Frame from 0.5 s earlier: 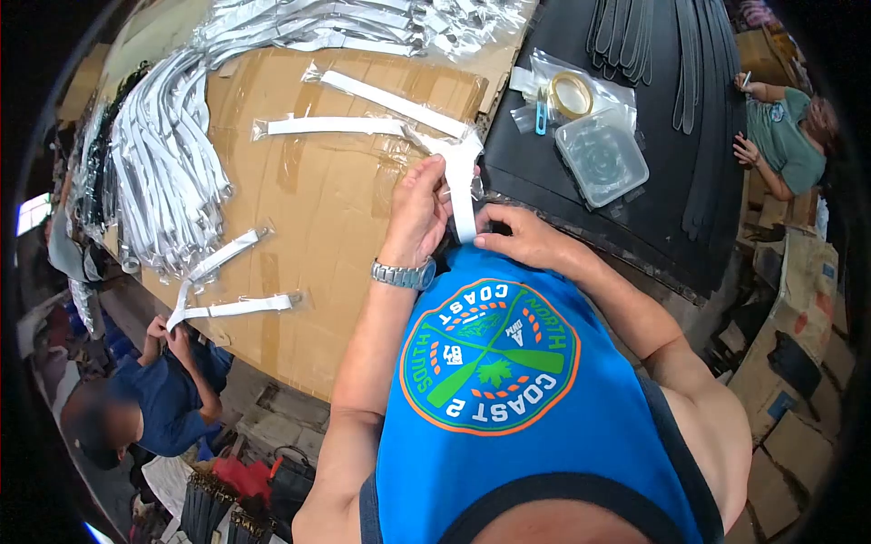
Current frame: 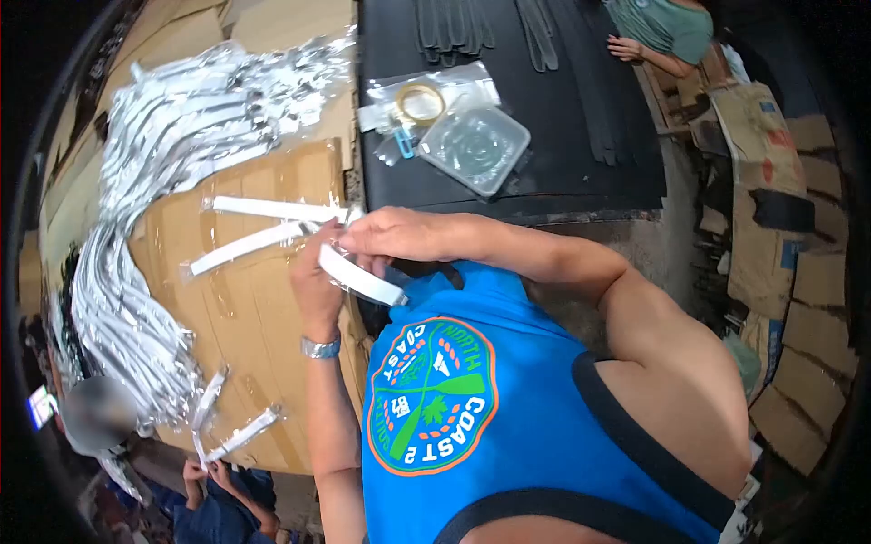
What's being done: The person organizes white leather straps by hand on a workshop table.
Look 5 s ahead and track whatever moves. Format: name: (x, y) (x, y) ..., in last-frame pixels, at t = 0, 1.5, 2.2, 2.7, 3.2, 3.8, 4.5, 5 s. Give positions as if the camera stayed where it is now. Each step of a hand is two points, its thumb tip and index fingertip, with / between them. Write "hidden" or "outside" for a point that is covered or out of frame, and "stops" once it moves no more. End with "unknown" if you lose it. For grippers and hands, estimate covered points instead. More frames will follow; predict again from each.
white Y-shaped strap in clear plastic wrap: (333, 228) (324, 226) (303, 227) (300, 227) (303, 231) (306, 239) (55, 368) hidden
left hand: (334, 246)/(328, 223) (293, 238)/(312, 230) (282, 243)/(306, 230) (321, 231)/(321, 230) (313, 228)/(314, 226) (339, 247)/(322, 232) (53, 364)/(39, 335) unknown
right hand: (352, 251)/(356, 262) (452, 157)/(434, 149) (366, 243)/(341, 230) (366, 248)/(340, 235) (389, 228)/(369, 210) (356, 181)/(347, 189) (290, 200)/(273, 153) unknown

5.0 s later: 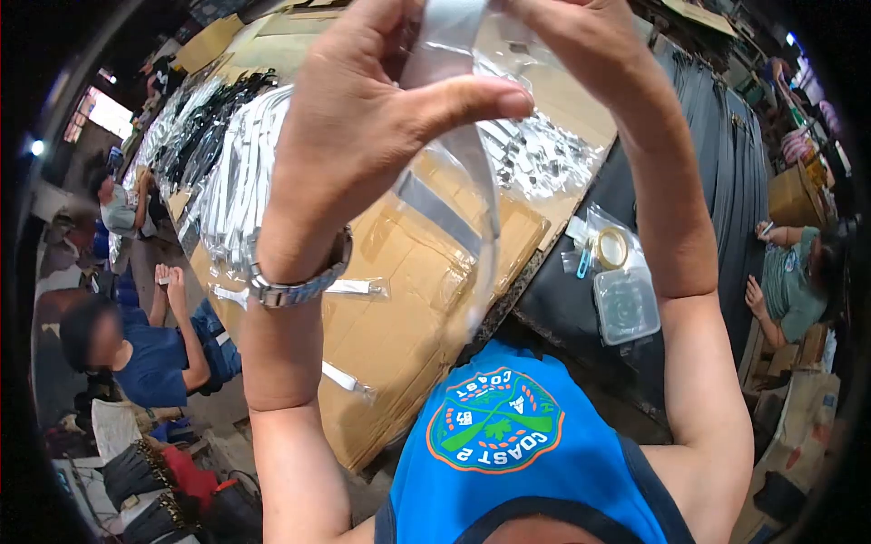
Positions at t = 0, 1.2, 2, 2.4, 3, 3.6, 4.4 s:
left hand: (530, 96)/(481, 33) outside (440, 321)/(429, 300) (439, 326)/(427, 304) (441, 324)/(428, 303) (443, 328)/(431, 308) (479, 354)/(443, 317)
right hand: outside outside (491, 206)/(487, 190) (483, 290)/(471, 267) (485, 292)/(475, 268) (555, 377)/(554, 366) (680, 412)/(678, 405)

